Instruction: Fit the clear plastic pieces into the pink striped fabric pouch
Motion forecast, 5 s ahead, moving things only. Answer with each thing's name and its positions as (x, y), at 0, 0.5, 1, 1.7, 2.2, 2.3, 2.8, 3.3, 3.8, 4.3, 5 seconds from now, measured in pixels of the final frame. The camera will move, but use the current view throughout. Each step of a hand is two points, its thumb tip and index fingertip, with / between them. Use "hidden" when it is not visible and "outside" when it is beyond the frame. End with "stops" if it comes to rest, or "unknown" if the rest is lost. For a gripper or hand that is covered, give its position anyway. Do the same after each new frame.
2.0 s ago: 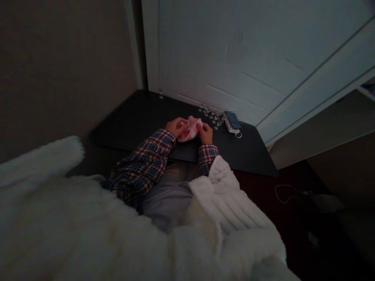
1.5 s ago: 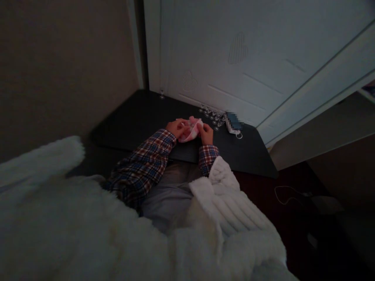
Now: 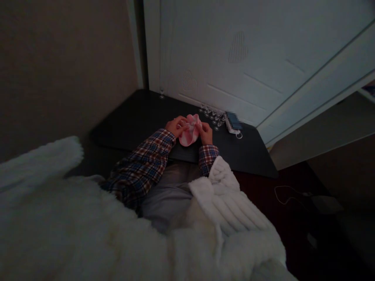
left hand: (189, 128)/(188, 123) (189, 125)/(188, 123) (189, 126)/(187, 128) (189, 128)/(188, 124) (188, 124)/(184, 131) (189, 124)/(185, 129) (190, 128)/(188, 125) stops

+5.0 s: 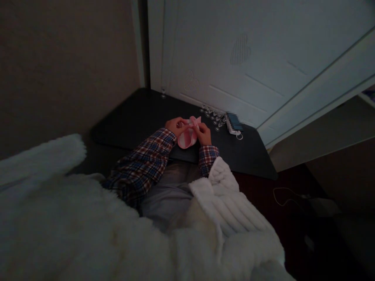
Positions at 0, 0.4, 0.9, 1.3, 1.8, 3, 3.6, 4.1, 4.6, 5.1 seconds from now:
left hand: (191, 127)/(187, 125) (191, 127)/(185, 125) (190, 128)/(184, 125) (191, 127)/(185, 125) (191, 127)/(184, 125) (187, 130)/(187, 123) (187, 125)/(187, 128) (182, 120)/(183, 126) (185, 125)/(188, 126) (185, 127)/(186, 128)

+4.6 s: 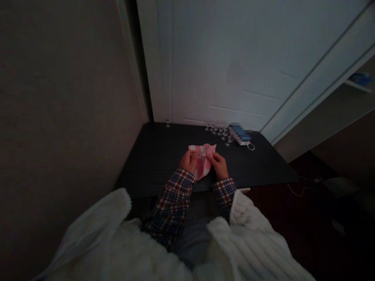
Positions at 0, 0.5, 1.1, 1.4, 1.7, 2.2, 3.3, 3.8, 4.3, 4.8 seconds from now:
left hand: (198, 156)/(200, 154) (198, 156)/(198, 155) (200, 158)/(199, 154) (201, 157)/(199, 157) (195, 153)/(197, 161) (199, 158)/(197, 156) (197, 159)/(196, 161) (196, 159)/(196, 158) stops

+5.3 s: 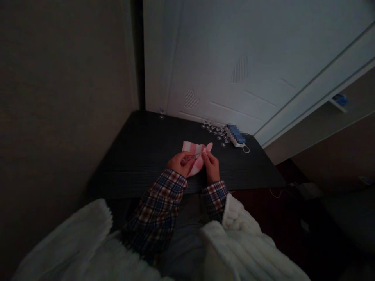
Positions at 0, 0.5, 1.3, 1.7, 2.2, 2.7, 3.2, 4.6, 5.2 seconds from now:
right hand: (204, 154)/(201, 159) (203, 154)/(200, 154) (204, 154)/(201, 154) (202, 155)/(200, 153) (205, 154)/(202, 153) stops

